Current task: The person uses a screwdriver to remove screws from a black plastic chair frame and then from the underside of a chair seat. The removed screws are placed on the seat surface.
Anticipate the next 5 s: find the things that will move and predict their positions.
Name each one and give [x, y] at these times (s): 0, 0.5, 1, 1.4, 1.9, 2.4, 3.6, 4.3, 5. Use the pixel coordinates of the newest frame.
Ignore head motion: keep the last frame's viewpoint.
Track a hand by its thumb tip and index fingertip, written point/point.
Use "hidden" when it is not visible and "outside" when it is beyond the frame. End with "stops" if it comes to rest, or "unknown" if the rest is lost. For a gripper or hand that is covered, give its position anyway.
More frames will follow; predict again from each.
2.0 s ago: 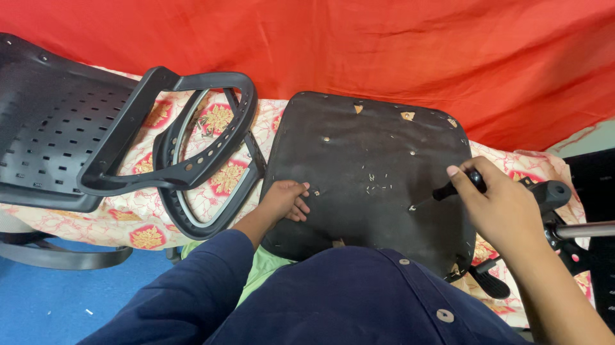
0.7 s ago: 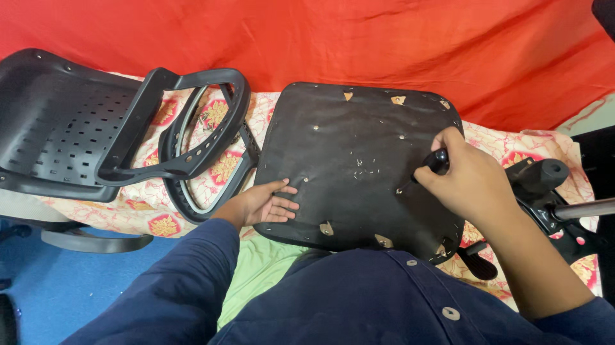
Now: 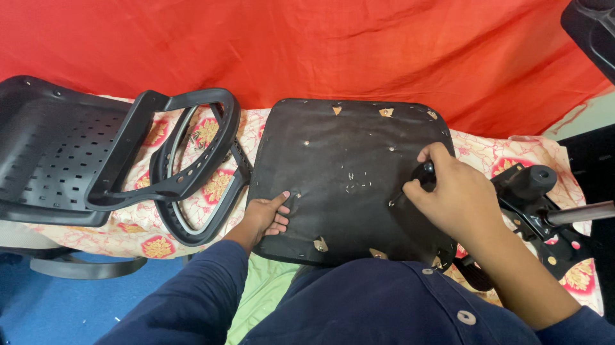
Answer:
black-handled screwdriver: [418, 179] [411, 174] [406, 181] [410, 183] [408, 186] [406, 187] [413, 182] stops
right hand: [410, 183]/[426, 159] [402, 178]/[416, 155] [399, 171]/[411, 156] [424, 169]/[401, 167] [411, 162]/[413, 165] [408, 168]/[401, 157] [432, 147]/[406, 158] [430, 151]/[410, 165] [420, 158]/[413, 166]

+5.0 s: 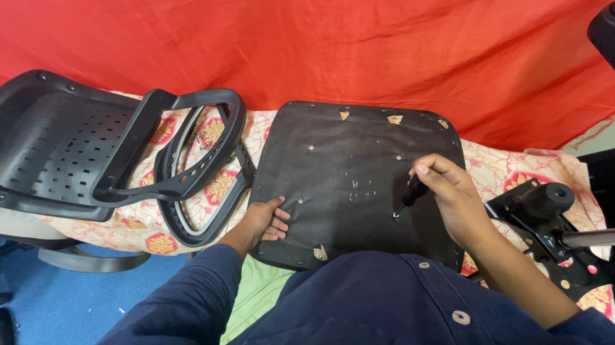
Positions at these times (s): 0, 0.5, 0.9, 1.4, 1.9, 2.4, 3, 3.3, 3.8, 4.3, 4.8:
black-handled screwdriver: [414, 194] [412, 195] [420, 195] [414, 189] [418, 193] [418, 193] [415, 192] [412, 194] [401, 190] [394, 194] [404, 187]
silver screw: [395, 215] [396, 214] [396, 215] [396, 212] [396, 215] [395, 214] [393, 214] [389, 212] [378, 211] [368, 206] [362, 203]
right hand: [421, 167]/[414, 174] [421, 167]/[405, 189] [429, 161]/[415, 174] [427, 164]/[412, 173] [431, 161]/[431, 169] [437, 157]/[427, 166] [435, 161]/[416, 176] [431, 171]/[425, 174] [416, 163]/[402, 173] [416, 166]/[408, 170] [438, 158]/[421, 168]

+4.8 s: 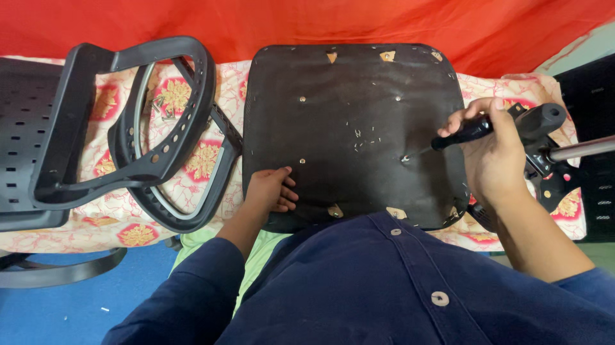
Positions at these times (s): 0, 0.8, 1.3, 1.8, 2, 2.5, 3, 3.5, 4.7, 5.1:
right hand: [498, 101]/[473, 115] [492, 95]/[470, 95] [492, 99]/[479, 107] [486, 102]/[479, 118] [477, 103]/[477, 111] [481, 107]/[482, 110] [495, 113]/[471, 115] [502, 111]/[480, 119] [481, 115]/[480, 115] [478, 132]/[462, 140]

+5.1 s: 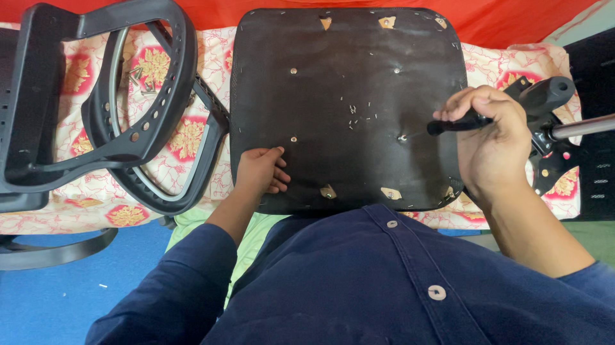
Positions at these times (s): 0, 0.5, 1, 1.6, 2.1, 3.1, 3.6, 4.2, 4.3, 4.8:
black-handled screwdriver: [454, 125] [449, 117] [448, 143] [455, 143] [436, 120] [447, 150] [450, 143] [421, 142] [397, 144] [322, 123]
silver screw: [402, 137] [401, 139] [358, 112] stops
left hand: [280, 148]/[282, 164] [280, 148]/[282, 163] [280, 147]/[282, 164] [281, 147]/[283, 164] [280, 147]/[281, 164] [285, 148]/[280, 165] [294, 166]/[276, 151] [297, 194]/[283, 142] [289, 200]/[279, 144] [268, 202]/[271, 154]
right hand: [484, 109]/[466, 118] [482, 88]/[473, 98] [473, 117]/[461, 134] [487, 120]/[470, 138] [476, 96]/[462, 107] [465, 137]/[453, 148] [478, 124]/[463, 129] [430, 116]/[423, 121] [404, 117]/[396, 125] [347, 96]/[337, 107]

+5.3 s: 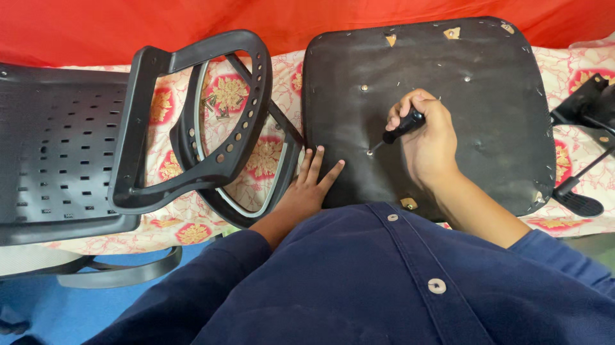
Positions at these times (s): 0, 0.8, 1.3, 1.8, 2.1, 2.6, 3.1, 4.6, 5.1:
black-handled screwdriver: [399, 129] [391, 128] [390, 130] [380, 132] [405, 125] [404, 117] [364, 130] [356, 130] [354, 122]
right hand: [419, 99]/[407, 113] [406, 100]/[398, 114] [403, 104]/[392, 117] [383, 118]/[392, 112] [402, 121]/[406, 97] [489, 127]/[494, 102] [512, 145]/[525, 129] [498, 158]/[519, 137] [500, 158]/[522, 137]

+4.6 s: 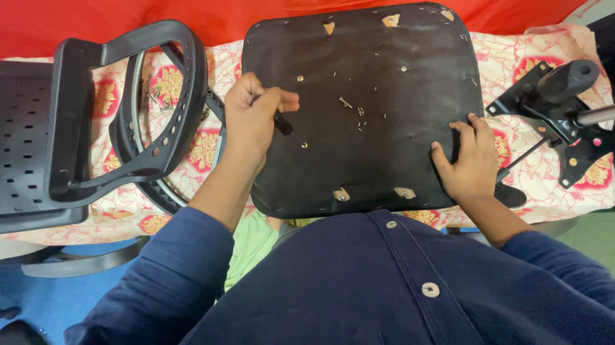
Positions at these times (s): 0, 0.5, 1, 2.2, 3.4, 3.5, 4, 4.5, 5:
black-handled screwdriver: [280, 122] [278, 113] [298, 125] [291, 114] [285, 119] [286, 118] [296, 119] [311, 116] [314, 116]
left hand: [277, 88]/[266, 99] [254, 75]/[276, 85] [301, 90]/[293, 100] [283, 65]/[300, 92] [272, 79]/[290, 91] [277, 80]/[288, 93] [300, 82]/[291, 98] [313, 80]/[325, 102] [323, 87]/[315, 101]

